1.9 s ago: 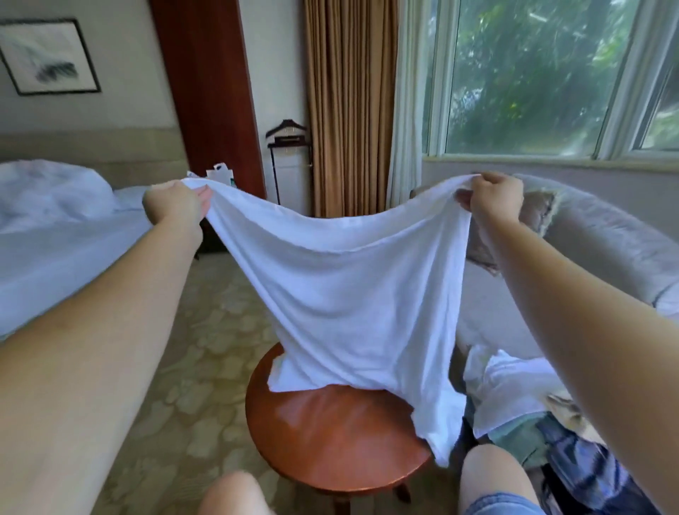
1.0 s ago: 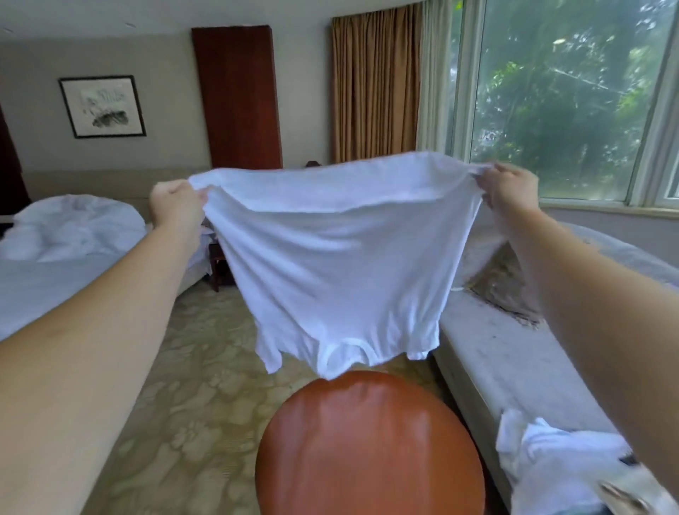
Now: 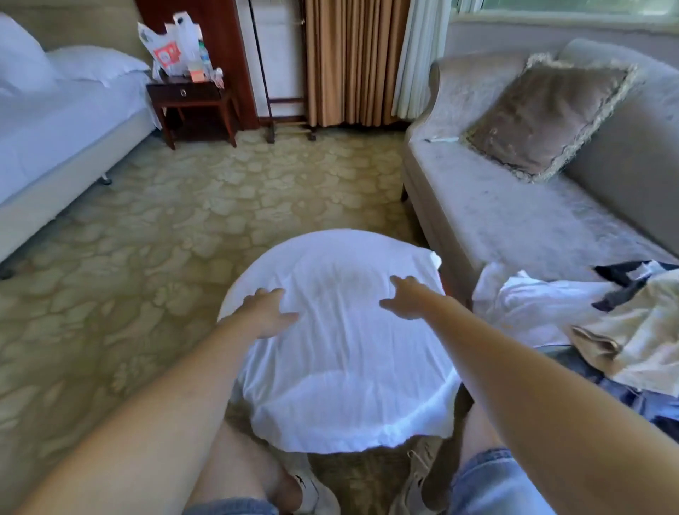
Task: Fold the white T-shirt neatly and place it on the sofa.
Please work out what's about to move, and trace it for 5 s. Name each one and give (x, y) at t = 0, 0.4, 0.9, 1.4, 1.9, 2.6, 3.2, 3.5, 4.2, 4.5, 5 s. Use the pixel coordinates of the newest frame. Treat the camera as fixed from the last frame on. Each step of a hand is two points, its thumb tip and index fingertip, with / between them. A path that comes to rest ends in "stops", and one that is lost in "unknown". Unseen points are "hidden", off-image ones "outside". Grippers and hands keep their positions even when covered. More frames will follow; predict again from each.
white T-shirt: (342, 324) (333, 320) (353, 348) (349, 351) (356, 342) (366, 347) (368, 349) (364, 342) (344, 335) (350, 337) (347, 341)
left hand: (300, 313)/(279, 290) (309, 314)/(293, 292) (337, 372)/(312, 337) (281, 314)/(261, 296) (283, 305)/(267, 296) (266, 317)/(250, 295) (257, 308)/(231, 298) (227, 307)/(230, 292) (204, 285)/(187, 251) (269, 274)/(269, 238) (293, 308)/(272, 287)
right hand: (380, 301)/(395, 277) (350, 313)/(363, 289) (383, 376)/(397, 340) (315, 311)/(329, 286) (330, 303)/(342, 280) (319, 311)/(334, 289) (318, 312)/(332, 289) (309, 306)/(324, 284) (306, 316)/(320, 289) (308, 322)/(323, 294) (318, 320)/(334, 294)

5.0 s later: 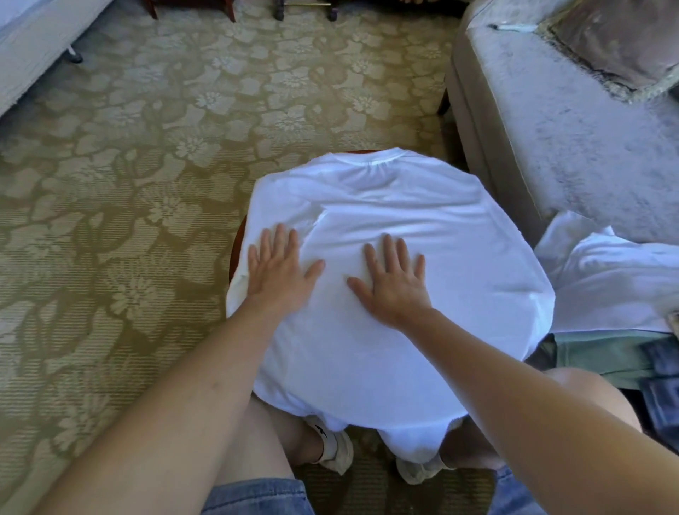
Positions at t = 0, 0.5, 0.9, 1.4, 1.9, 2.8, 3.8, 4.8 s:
white T-shirt: (384, 303) (375, 299) (367, 293) (368, 296) (365, 299) (372, 299) (376, 301) (381, 261)
left hand: (320, 259)/(291, 227) (323, 244)/(294, 213) (442, 265)/(419, 229) (430, 251)/(406, 217) (318, 252)/(283, 226) (338, 229)/(308, 202) (301, 229)/(260, 204) (275, 256)/(246, 205)
right hand: (351, 277)/(371, 243) (451, 255)/(474, 233) (515, 253)/(526, 244) (447, 264)/(456, 222) (426, 234)/(438, 209) (453, 167)/(444, 158) (495, 242)/(533, 224) (520, 227)/(530, 208)

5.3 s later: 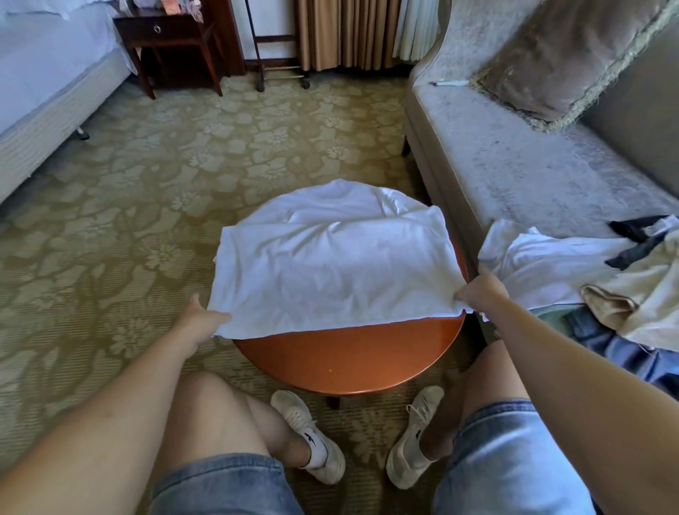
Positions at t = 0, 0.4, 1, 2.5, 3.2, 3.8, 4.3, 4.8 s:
white T-shirt: (339, 265) (338, 271) (363, 329) (340, 245) (349, 275) (350, 276) (322, 267) (371, 269)
left hand: (230, 316)/(193, 294) (215, 288)/(209, 265) (211, 291)/(224, 268) (255, 188)/(229, 177) (286, 296)/(266, 280) (268, 285)/(245, 252) (225, 256)/(225, 232) (413, 231)/(392, 206)
right hand: (457, 298)/(463, 298) (476, 276)/(486, 264) (536, 275)/(531, 260) (409, 178)/(431, 160) (400, 296)/(416, 272) (370, 294)/(382, 266) (363, 264)/(374, 251) (437, 251)/(423, 270)

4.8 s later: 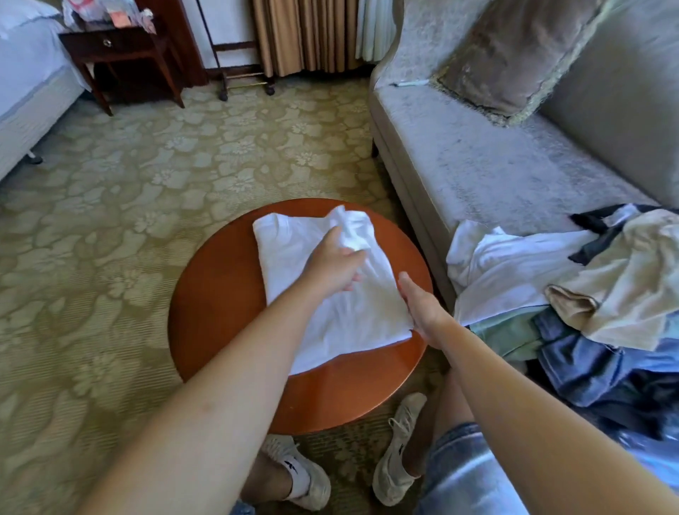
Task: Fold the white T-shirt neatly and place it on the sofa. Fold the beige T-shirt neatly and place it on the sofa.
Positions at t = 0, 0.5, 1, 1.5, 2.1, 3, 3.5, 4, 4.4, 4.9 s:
white T-shirt: (329, 292) (325, 292) (298, 299) (298, 323) (391, 353) outside outside stops
beige T-shirt: (626, 281) (626, 281) (626, 281) (626, 281) (626, 281) (626, 281) (626, 281) (649, 276) outside outside
left hand: (366, 252)/(345, 225) (320, 323)/(304, 289) (235, 293)/(191, 273) (240, 327)/(194, 290) (331, 328)/(334, 292) outside (613, 374)/(603, 335) (523, 312)/(513, 277) (623, 369)/(631, 306) outside
right hand: (395, 268)/(386, 286) (325, 298)/(320, 279) (342, 260)/(364, 241) (351, 288)/(360, 244) (493, 337)/(488, 298) outside outside (662, 329)/(665, 302) outside outside

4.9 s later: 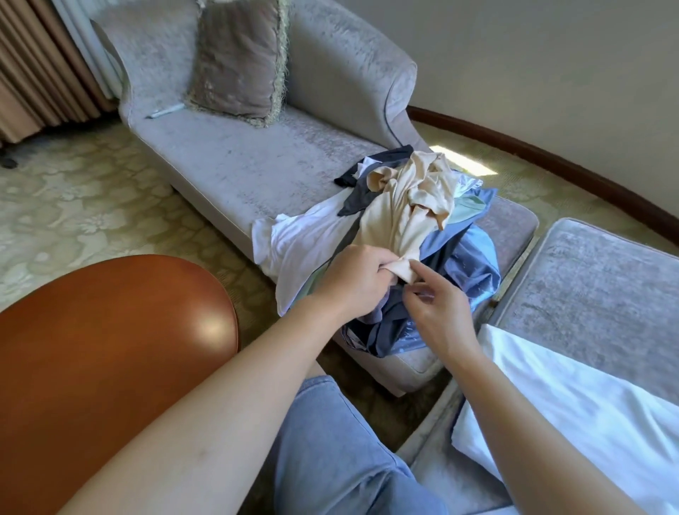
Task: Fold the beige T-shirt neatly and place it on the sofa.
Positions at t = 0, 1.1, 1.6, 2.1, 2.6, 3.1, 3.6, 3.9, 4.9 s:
beige T-shirt: (405, 207) outside outside (49, 416) (62, 399) (68, 381) (32, 434) (42, 425) outside
right hand: (407, 288)/(406, 258) outside outside outside (19, 226)/(8, 233) (138, 196)/(137, 183) outside outside unknown

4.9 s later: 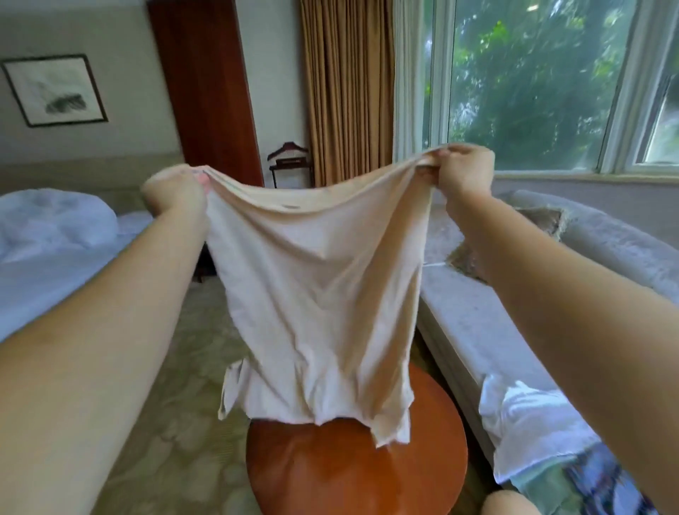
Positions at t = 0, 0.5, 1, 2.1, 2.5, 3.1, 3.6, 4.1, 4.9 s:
beige T-shirt: (324, 303) (338, 297) (399, 349) (361, 446) (354, 447) (370, 465) (373, 463) (363, 465) (357, 472)
left hand: (184, 176)/(198, 166) (157, 130)/(165, 120) (303, 251)/(306, 252) (337, 436)/(328, 415) (323, 442)/(301, 415) (336, 450)/(318, 446) (285, 416)/(267, 406) (257, 398)/(262, 404) (272, 403)/(275, 404)
right hand: (433, 157)/(428, 154) (479, 93)/(464, 80) (445, 196)/(444, 191) (367, 437)/(383, 417) (394, 428)/(409, 413) (376, 446)/(388, 423) (341, 421)/(352, 401) (364, 395)/(373, 385) (428, 394)/(423, 397)

